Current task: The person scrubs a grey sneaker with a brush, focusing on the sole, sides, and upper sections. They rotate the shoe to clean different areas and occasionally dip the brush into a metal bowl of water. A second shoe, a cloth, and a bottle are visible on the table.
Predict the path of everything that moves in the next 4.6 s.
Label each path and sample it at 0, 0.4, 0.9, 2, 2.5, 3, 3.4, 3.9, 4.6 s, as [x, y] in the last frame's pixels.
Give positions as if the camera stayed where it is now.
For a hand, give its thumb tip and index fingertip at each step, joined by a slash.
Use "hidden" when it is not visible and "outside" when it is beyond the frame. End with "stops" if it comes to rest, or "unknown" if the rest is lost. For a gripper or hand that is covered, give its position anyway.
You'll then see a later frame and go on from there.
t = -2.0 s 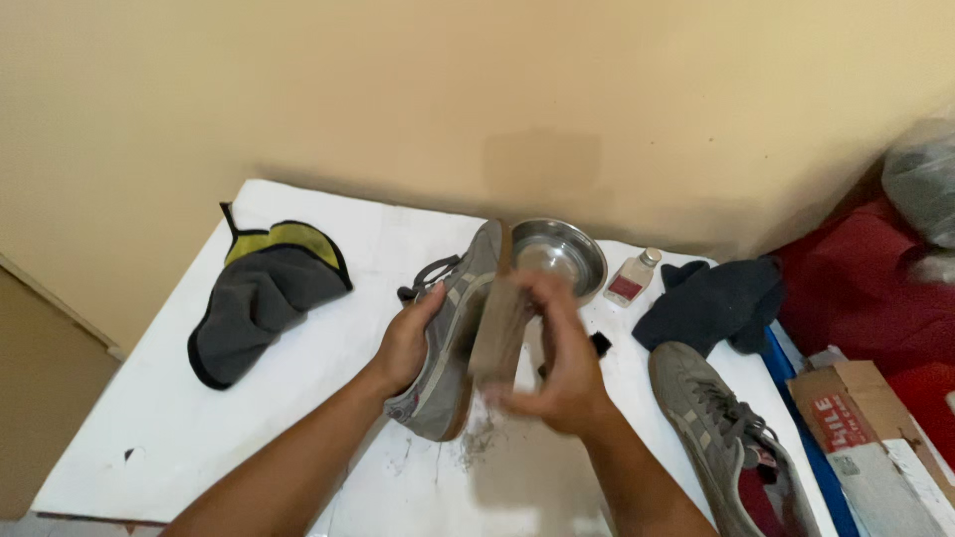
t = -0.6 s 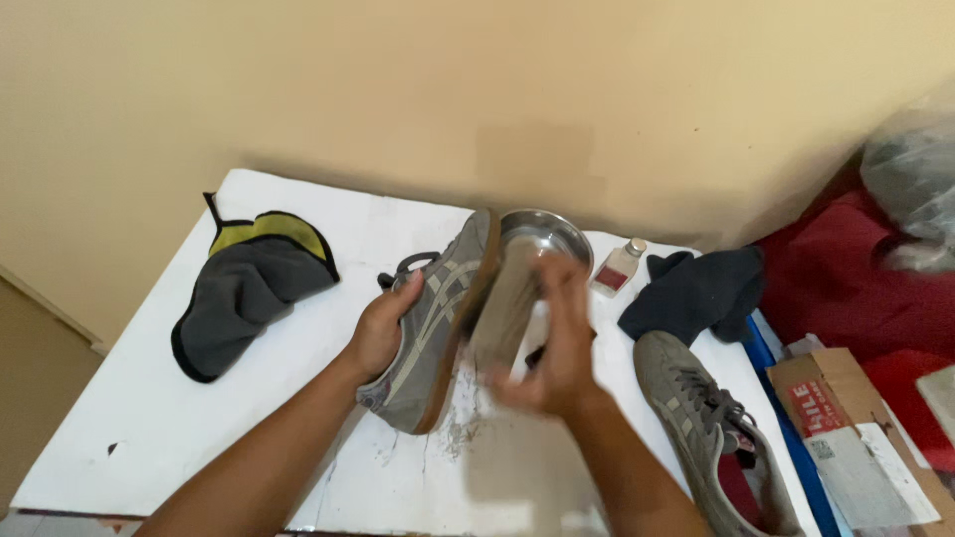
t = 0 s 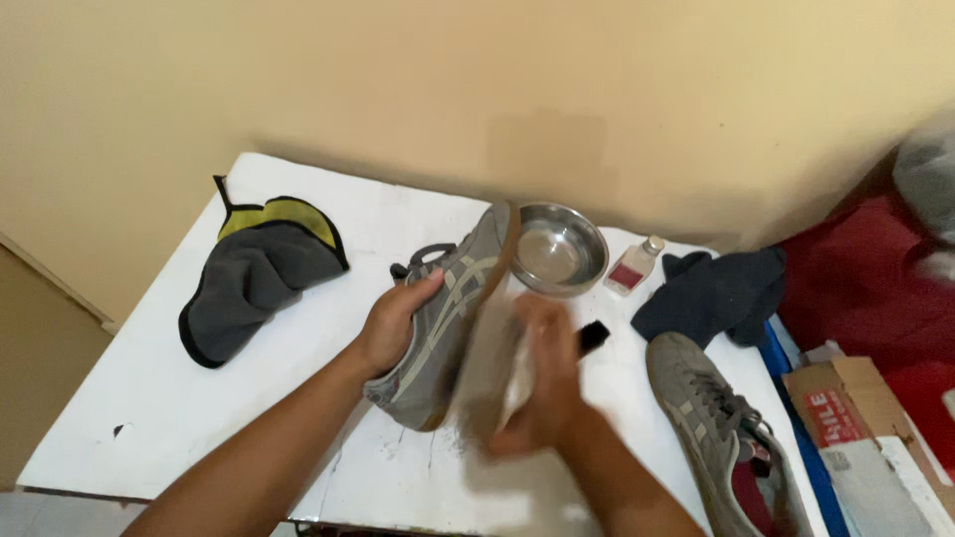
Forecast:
grey sneaker with gum sole: [449, 316] [452, 306] [457, 311] [458, 308] [475, 302] [457, 321] [453, 323] [472, 306] [462, 323]
wooden shoe brush: [485, 373] [612, 268] [608, 278] [599, 287] [442, 402] [494, 363] [482, 329] [446, 381] [545, 256]
left hand: [438, 274]/[467, 278] [449, 288]/[469, 269] [451, 358]/[477, 302] [452, 344]/[477, 286] [414, 290]/[506, 316] [411, 282]/[494, 278] [415, 286]/[502, 283] [418, 286]/[509, 322] [416, 282]/[502, 281]
right hand: [475, 445]/[521, 311] [618, 298]/[657, 228] [650, 296]/[626, 256] [647, 309]/[603, 260] [449, 473]/[459, 371] [483, 412]/[534, 306] [464, 371]/[529, 281] [449, 453]/[472, 342] [515, 292]/[612, 224]

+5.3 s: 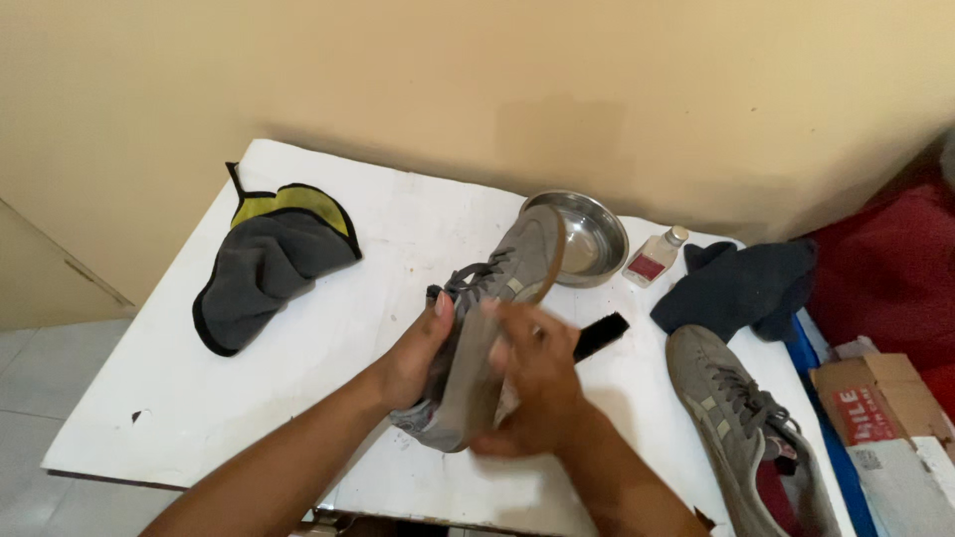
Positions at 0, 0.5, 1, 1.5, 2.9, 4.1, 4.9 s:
grey sneaker with gum sole: [485, 303] [482, 302] [479, 307] [479, 307] [447, 278] [455, 278] [481, 299]
wooden shoe brush: [469, 373] [479, 386] [520, 346] [592, 254] [585, 293] [573, 317] [583, 298]
left hand: [457, 276]/[515, 264] [446, 285]/[519, 283] [454, 270]/[515, 262] [459, 287]/[509, 293] [446, 272]/[452, 278] [453, 289]/[463, 285] [473, 304]/[469, 328]
right hand: [459, 448]/[505, 323] [474, 440]/[518, 361] [480, 409]/[583, 286] [567, 297]/[667, 226] [641, 273]/[566, 273] [567, 318]/[556, 276] [596, 303]/[578, 270]

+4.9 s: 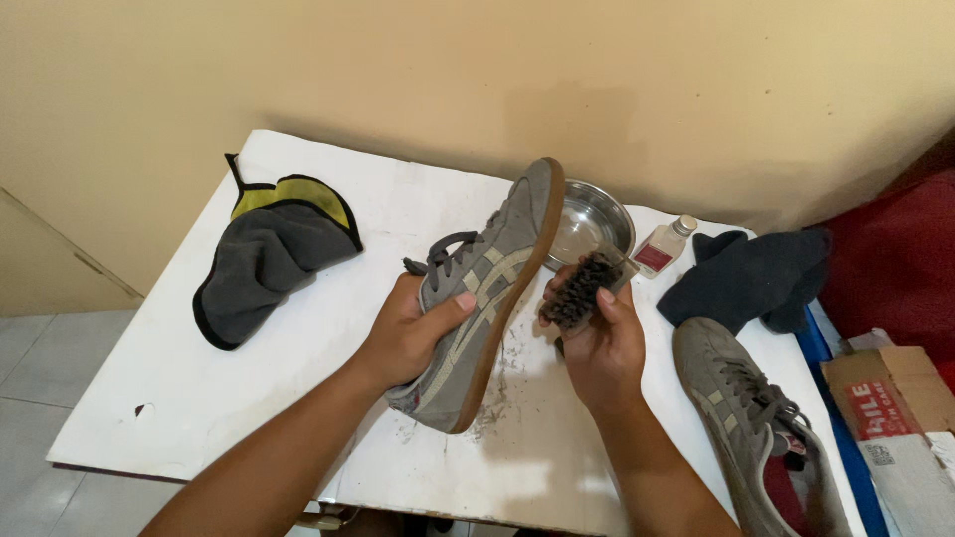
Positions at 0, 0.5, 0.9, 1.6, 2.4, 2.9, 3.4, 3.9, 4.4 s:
grey sneaker with gum sole: [482, 292] [489, 302] [491, 304] [506, 274] [505, 286] [441, 254] [437, 289] [420, 277] [411, 287]
wooden shoe brush: [586, 291] [582, 294] [589, 298] [585, 308] [607, 319] [604, 290] [530, 284] [545, 280] [479, 317]
left hand: [474, 297]/[470, 322] [475, 334]/[462, 344] [467, 328]/[476, 345] [484, 363]/[472, 361] [453, 314]/[495, 310] [428, 263]/[474, 255] [471, 298]/[480, 312] [453, 315]/[459, 307] [463, 330]/[471, 305]
right hand: [600, 296]/[582, 262] [595, 304]/[582, 267] [623, 301]/[587, 266] [602, 295]/[600, 249] [603, 293]/[610, 266] [641, 279]/[622, 252] [465, 349]/[542, 266] [486, 332]/[602, 228] [425, 356]/[505, 262]

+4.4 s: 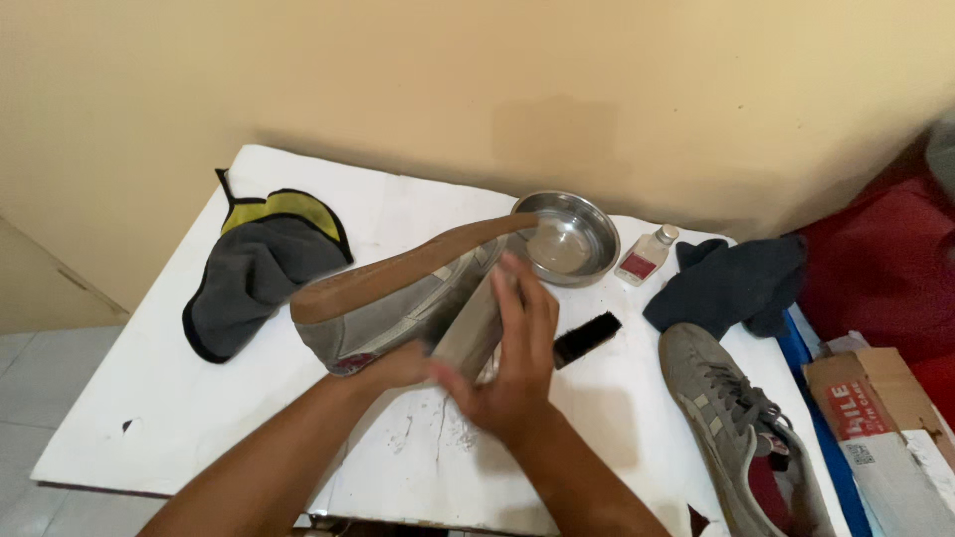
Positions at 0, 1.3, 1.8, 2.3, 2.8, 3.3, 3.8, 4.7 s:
grey sneaker with gum sole: [406, 295] [403, 273] [412, 267] [417, 257] [427, 257] [423, 265] [423, 259] [432, 254]
wooden shoe brush: [472, 324] [551, 228] [559, 242] [514, 267] [480, 287] [501, 261] [533, 227] [575, 245]
left hand: [458, 336]/[466, 311] [441, 344]/[449, 351] [443, 299]/[458, 308] [452, 290]/[459, 296] [448, 245]/[479, 265] [433, 240]/[481, 242] [430, 240]/[477, 233] [391, 232]/[441, 228]
right hand: [419, 363]/[495, 269] [516, 234]/[605, 188] [521, 257]/[619, 204] [466, 294]/[575, 225] [428, 310]/[513, 235] [460, 277]/[542, 210] [498, 232]/[584, 180] [622, 252]/[618, 216]

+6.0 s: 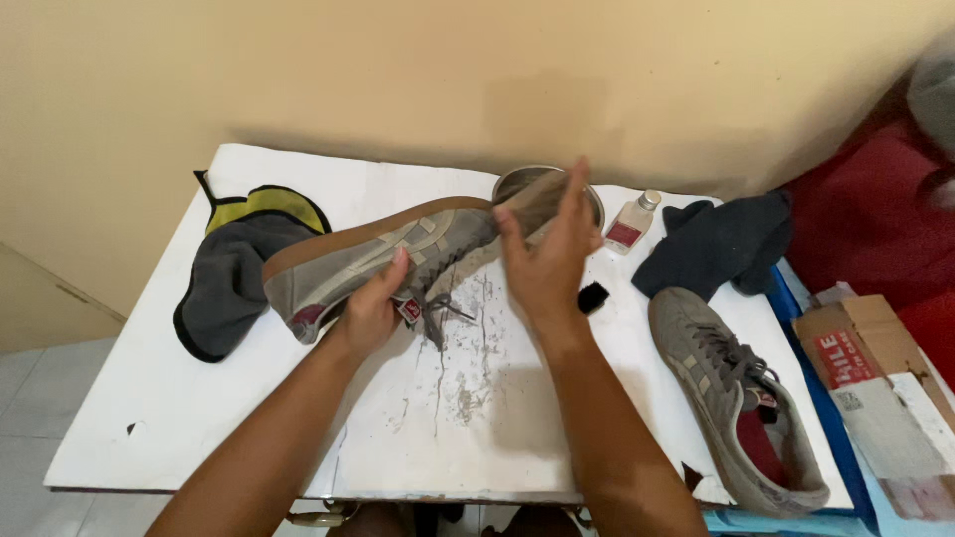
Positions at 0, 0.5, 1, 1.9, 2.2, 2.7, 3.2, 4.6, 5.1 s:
grey sneaker with gum sole: [388, 264] [386, 258] [387, 265] [405, 252] [407, 252] [386, 251] [381, 300] [398, 304] [398, 304]
wooden shoe brush: [536, 206] [525, 216] [464, 273] [559, 235] [549, 234] [517, 219] [501, 287] [441, 389] [451, 366]
left hand: [396, 246]/[446, 243] [396, 234]/[453, 242] [403, 242]/[452, 252] [350, 224]/[415, 217] [336, 221]/[418, 218] [309, 208]/[399, 199] [382, 203]/[418, 277] [420, 267]/[398, 269] [414, 271]/[401, 267]
right hand: [495, 210]/[585, 164] [485, 235]/[592, 177] [418, 322]/[523, 229] [584, 251]/[616, 199] [586, 253]/[587, 200] [494, 258]/[558, 176] [479, 299]/[475, 248] [424, 440]/[425, 352] [432, 415]/[421, 326]

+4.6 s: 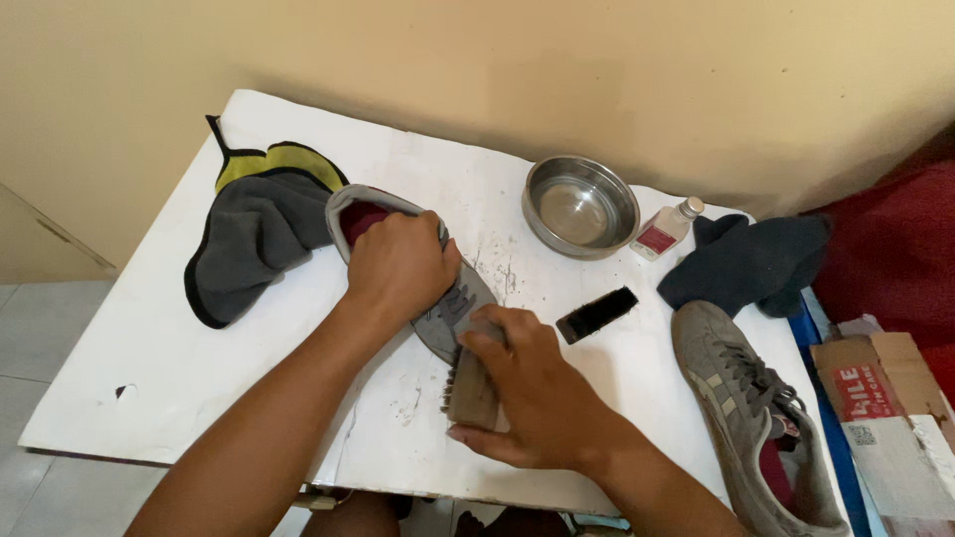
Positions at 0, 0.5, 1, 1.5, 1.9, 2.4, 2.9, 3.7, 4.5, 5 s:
wooden shoe brush: [473, 382] [480, 357] [484, 330] [509, 293] [465, 357] [472, 335] [497, 314] [524, 292] [489, 337] [471, 379]
right hand: [450, 434]/[459, 341] [455, 405]/[452, 311] [466, 382]/[465, 286] [482, 325]/[497, 250] [445, 408]/[438, 310] [449, 375]/[464, 289] [471, 347]/[495, 264] [500, 329]/[505, 249] [465, 386]/[462, 320] [446, 424]/[429, 351]

